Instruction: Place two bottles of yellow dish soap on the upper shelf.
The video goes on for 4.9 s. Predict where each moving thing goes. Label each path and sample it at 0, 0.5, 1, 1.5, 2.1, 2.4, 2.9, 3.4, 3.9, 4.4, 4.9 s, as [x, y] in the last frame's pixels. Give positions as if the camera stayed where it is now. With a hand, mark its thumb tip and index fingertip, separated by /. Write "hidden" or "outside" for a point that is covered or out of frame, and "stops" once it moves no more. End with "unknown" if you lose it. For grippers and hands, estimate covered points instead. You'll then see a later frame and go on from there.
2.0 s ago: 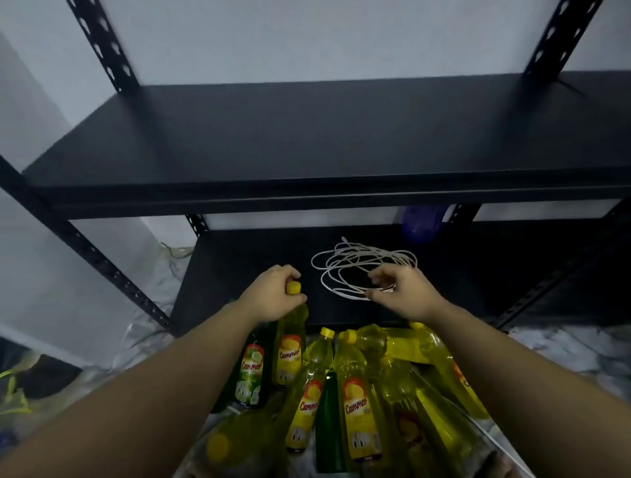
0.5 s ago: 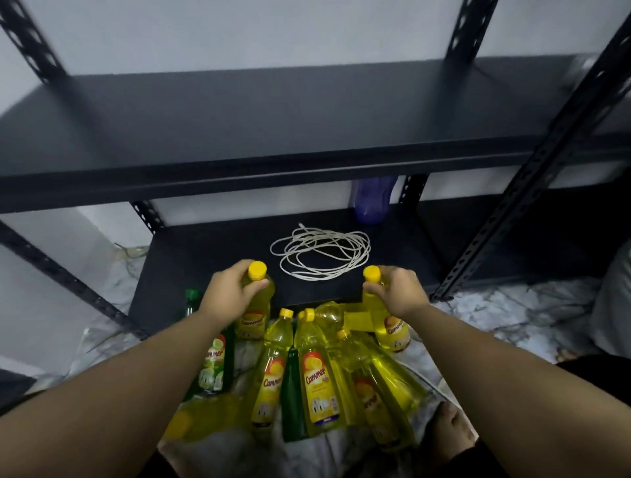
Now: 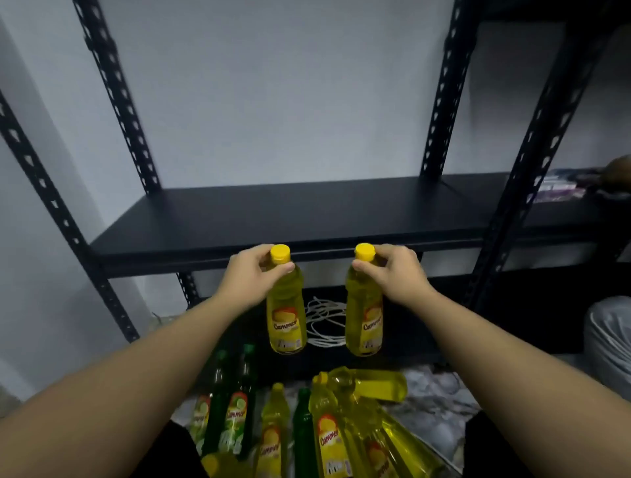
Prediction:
yellow dish soap bottle: [285, 304] [287, 189] [295, 162] [297, 162] [312, 161] [338, 156] [354, 152] stops
yellow dish soap bottle: [365, 304] [350, 179] [343, 160] [339, 162] [352, 162] [376, 158] [392, 155] [405, 146] stops
left hand: [292, 265]/[288, 254] [290, 119]/[283, 119] [301, 105]/[295, 108] [309, 192]/[289, 156] [320, 211]/[301, 181] [345, 201]/[326, 174] [357, 197]/[339, 175] stops
right hand: [354, 262]/[359, 262] [342, 113]/[349, 123] [334, 101]/[343, 112] [326, 158]/[350, 127] [338, 204]/[364, 176] [360, 197]/[387, 173] [376, 197]/[402, 175] [390, 182]/[412, 171] [391, 178]/[409, 172] [392, 179]/[410, 170] [391, 192]/[410, 180]

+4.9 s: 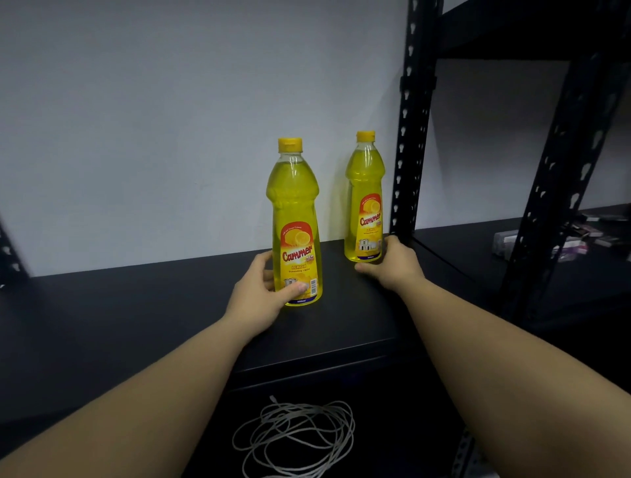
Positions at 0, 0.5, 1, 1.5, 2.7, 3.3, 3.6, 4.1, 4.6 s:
yellow dish soap bottle: [295, 226] [320, 208] [324, 202] [325, 201] [345, 203] stops
yellow dish soap bottle: [365, 199] [328, 181] stops
left hand: [307, 283]/[282, 252] [333, 257]/[305, 237] [336, 249]/[307, 230] [339, 248]/[307, 228] outside outside outside outside outside
right hand: [355, 265]/[378, 245] [368, 276]/[386, 262] [368, 276]/[386, 264] [367, 276]/[385, 264] outside/[327, 469] outside outside outside outside

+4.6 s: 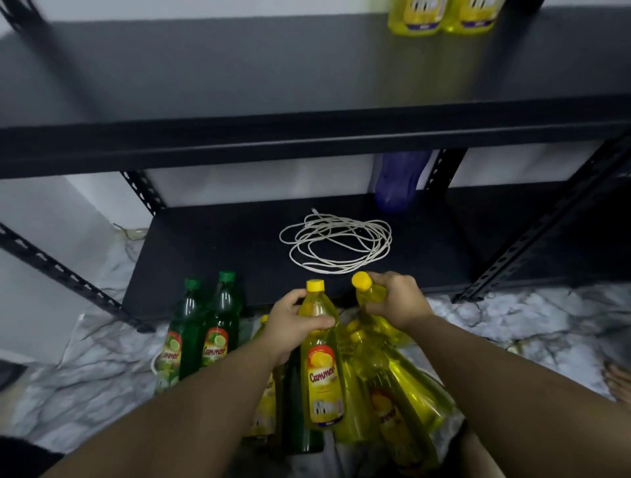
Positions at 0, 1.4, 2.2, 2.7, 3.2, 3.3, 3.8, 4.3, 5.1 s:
yellow dish soap bottle: [321, 358] hidden outside outside outside outside outside outside outside
yellow dish soap bottle: [381, 311] outside outside outside outside outside outside outside outside
left hand: [337, 330]/[320, 302] outside outside [310, 20]/outside [308, 33]/[273, 2] [308, 35]/[268, 2] [310, 43]/[270, 3] [310, 43]/[268, 7] [351, 22]/outside

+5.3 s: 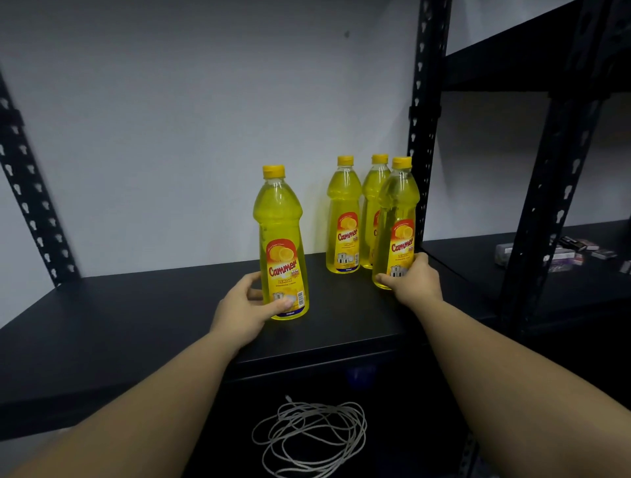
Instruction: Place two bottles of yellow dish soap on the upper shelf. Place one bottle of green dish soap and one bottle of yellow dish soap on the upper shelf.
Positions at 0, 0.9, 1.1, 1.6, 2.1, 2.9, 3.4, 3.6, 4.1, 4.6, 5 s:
yellow dish soap bottle: [281, 245] [281, 245] [291, 244] [351, 231] [357, 226] stops
left hand: [295, 298]/[271, 274] [295, 302]/[271, 276] [304, 297]/[280, 273] [361, 278]/[333, 260] [365, 273]/[347, 257] [362, 322]/[339, 286] [328, 473]/[314, 414] outside/[299, 457] outside outside outside
right hand: [376, 275]/[408, 262] [378, 285]/[407, 268] [392, 291]/[422, 275] [394, 291]/[420, 275] [395, 292]/[414, 278] [393, 320]/[408, 288] [358, 473]/[376, 409] outside/[362, 448] outside outside outside

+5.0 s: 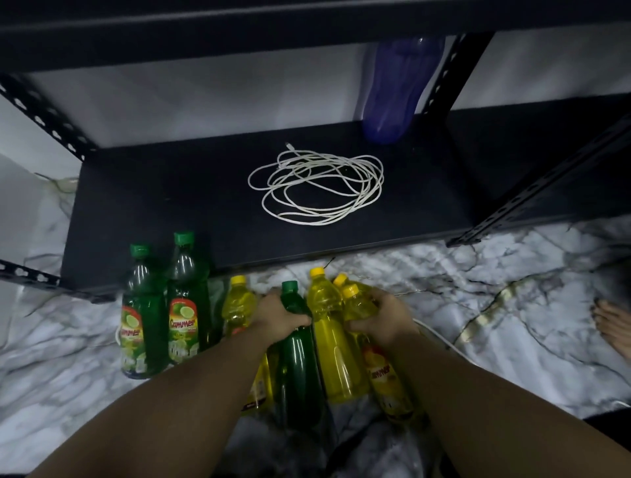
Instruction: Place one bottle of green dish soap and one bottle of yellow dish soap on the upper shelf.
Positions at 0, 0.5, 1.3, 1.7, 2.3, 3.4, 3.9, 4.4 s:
green dish soap bottle: [298, 360] [292, 343] hidden hidden hidden hidden hidden hidden
yellow dish soap bottle: [377, 357] [375, 337] hidden hidden hidden hidden hidden hidden
left hand: [312, 321]/[288, 301] [317, 320]/[300, 280] unknown
right hand: [349, 329]/[361, 299] [353, 310]/[359, 290] unknown

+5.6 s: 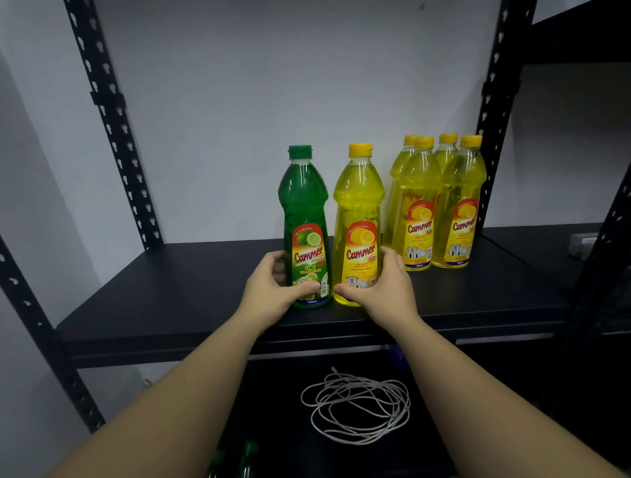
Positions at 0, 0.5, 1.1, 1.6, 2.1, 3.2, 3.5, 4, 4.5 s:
green dish soap bottle: [306, 230] [319, 227] [347, 226] [348, 226] [354, 225] [434, 217] stops
yellow dish soap bottle: [357, 228] [370, 227] [441, 225] [482, 218] stops
left hand: [320, 285]/[291, 254] [328, 284]/[304, 253] [357, 279]/[328, 249] [357, 280]/[328, 248] [360, 281]/[334, 250] [441, 271]/[405, 241] [445, 270]/[405, 241] [422, 320]/[391, 271] outside/[346, 428]
right hand: [336, 284]/[376, 246] [347, 283]/[387, 248] [414, 280]/[453, 249] [454, 270]/[494, 246] [457, 276]/[496, 251] [460, 276]/[486, 264] [461, 277]/[484, 264] [449, 320]/[483, 276] outside/[418, 449]

